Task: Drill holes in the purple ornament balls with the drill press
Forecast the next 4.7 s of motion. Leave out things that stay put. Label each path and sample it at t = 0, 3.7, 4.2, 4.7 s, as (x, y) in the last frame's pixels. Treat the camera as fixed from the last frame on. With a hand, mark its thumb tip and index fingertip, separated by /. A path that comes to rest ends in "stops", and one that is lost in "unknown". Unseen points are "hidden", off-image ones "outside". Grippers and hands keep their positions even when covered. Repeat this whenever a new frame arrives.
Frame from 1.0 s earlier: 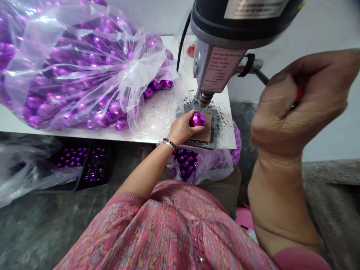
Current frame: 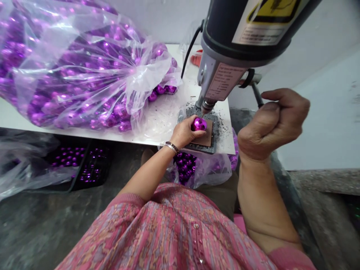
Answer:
drill press feed lever with red knob: (259, 100) hidden hidden (291, 52)
large clear bag of purple balls: (87, 71) hidden (78, 58) (86, 62)

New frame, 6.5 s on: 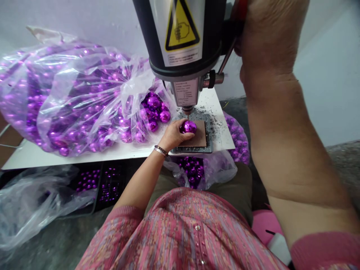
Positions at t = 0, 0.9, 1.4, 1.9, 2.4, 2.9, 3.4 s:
drill press feed lever with red knob: hidden hidden (230, 86) (225, 94) (223, 94) (223, 96) (220, 97)

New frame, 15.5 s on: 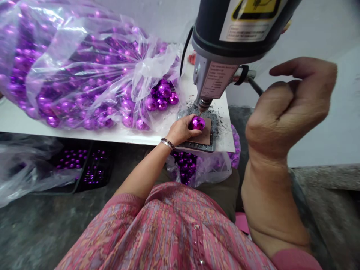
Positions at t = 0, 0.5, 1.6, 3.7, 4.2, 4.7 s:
drill press feed lever with red knob: (259, 89) (255, 92) (255, 91) (279, 51) hidden hidden
purple ornament ball: hidden hidden hidden (184, 122) (193, 122) (196, 124)
left hand: (199, 132)/(198, 118) (200, 132)/(198, 119) (200, 132)/(198, 119) (188, 120)/(187, 118) (198, 125)/(196, 119) (200, 132)/(197, 121)
right hand: (289, 86)/(268, 72) (277, 95)/(266, 81) (289, 91)/(276, 76) outside unknown

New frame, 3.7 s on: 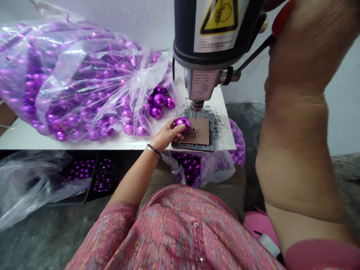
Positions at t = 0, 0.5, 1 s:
purple ornament ball: (182, 124) (190, 123) (194, 125)
left hand: (185, 123)/(184, 120) (196, 126)/(193, 120) (199, 133)/(195, 122)

